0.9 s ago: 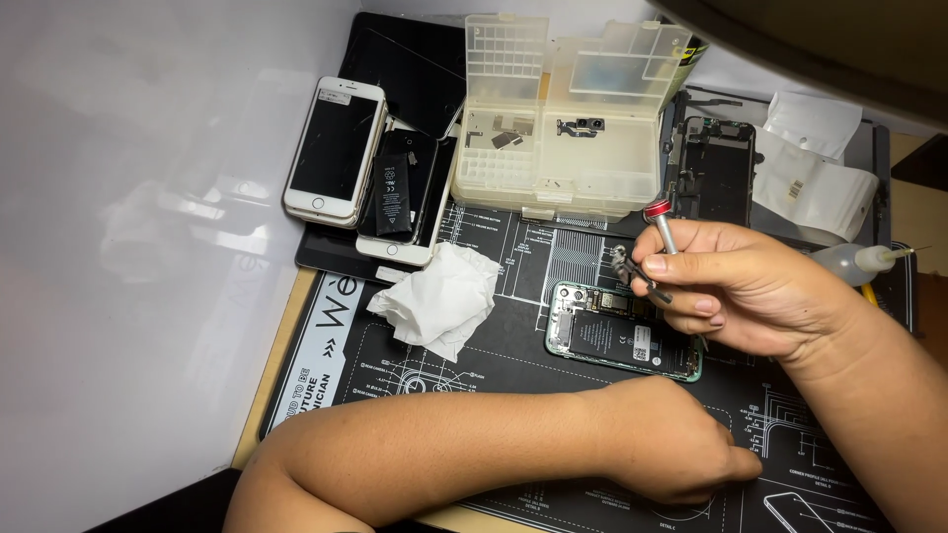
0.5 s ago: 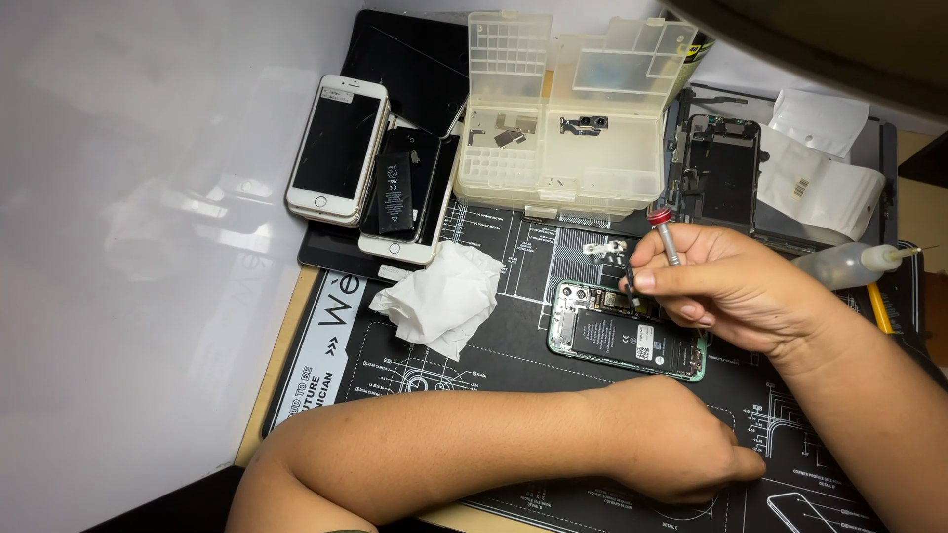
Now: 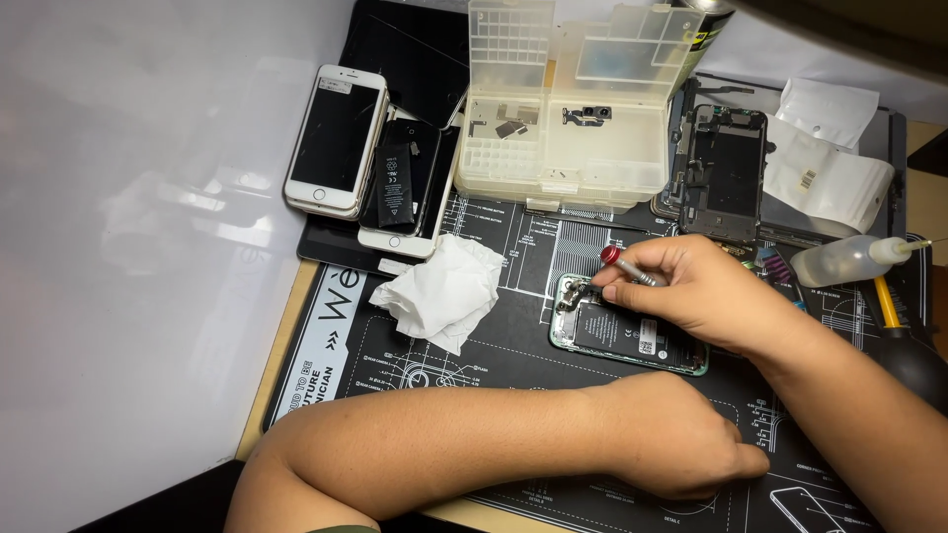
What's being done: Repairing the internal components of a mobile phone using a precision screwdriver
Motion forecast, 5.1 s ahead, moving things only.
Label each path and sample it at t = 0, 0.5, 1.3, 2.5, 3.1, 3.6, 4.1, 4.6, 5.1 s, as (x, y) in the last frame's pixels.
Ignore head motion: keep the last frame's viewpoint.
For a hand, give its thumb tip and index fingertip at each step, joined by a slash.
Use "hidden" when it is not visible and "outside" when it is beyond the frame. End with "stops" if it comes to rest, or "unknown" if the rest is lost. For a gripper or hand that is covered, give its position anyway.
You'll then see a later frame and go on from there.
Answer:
opened green phone body: (628, 326) (628, 326) (628, 326) (627, 323) (627, 333) (698, 315) (704, 278) (689, 286) (682, 286)
red-capped precision screwdriver: (634, 271) (619, 280) (672, 269) (640, 268) (640, 268) hidden hidden hidden hidden
left hand: (718, 474)/(726, 463) (716, 475)/(726, 464) (716, 467)/(731, 466) (717, 473)/(726, 472) (721, 509)/(729, 507) (718, 252)/(722, 232) (682, 216)/(679, 181) (711, 252)/(697, 182) (696, 272)/(707, 180)
right hand: (606, 295)/(591, 283) (594, 297)/(584, 296) (691, 289)/(688, 292) (647, 394)/(638, 291) (644, 397)/(639, 297) (705, 318)/(724, 262) (721, 286)/(714, 242) (737, 243)/(726, 276) (728, 250)/(694, 260)

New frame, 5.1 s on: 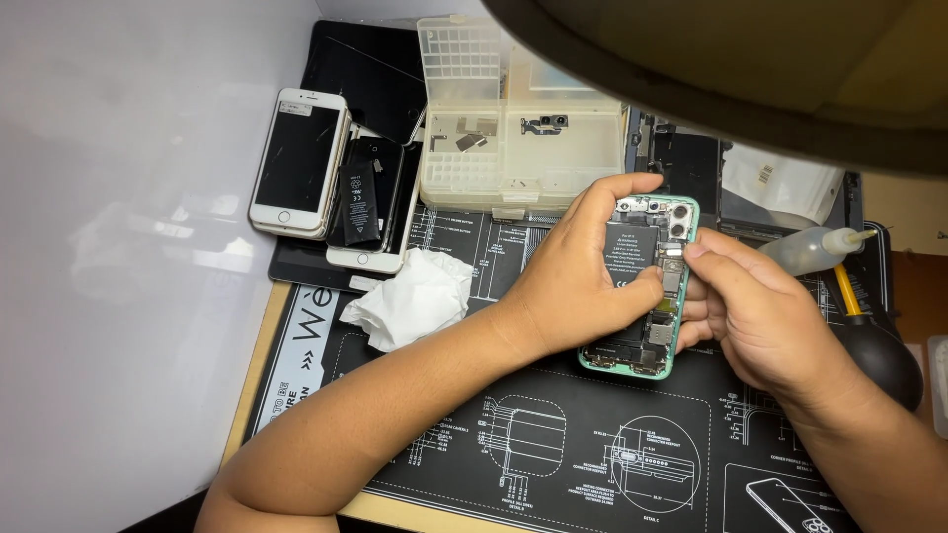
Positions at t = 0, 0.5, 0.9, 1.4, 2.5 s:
opened green phone body: (640, 286) (640, 278) (649, 260) (645, 258) (651, 281)
left hand: (649, 272)/(653, 182) (651, 269)/(617, 193) (656, 263)/(627, 177) (643, 255)/(634, 182) (651, 282)/(657, 214)
right hand: (685, 248)/(654, 259) (675, 245)/(648, 251) (678, 246)/(650, 231) (672, 245)/(647, 227) (710, 225)/(680, 226)

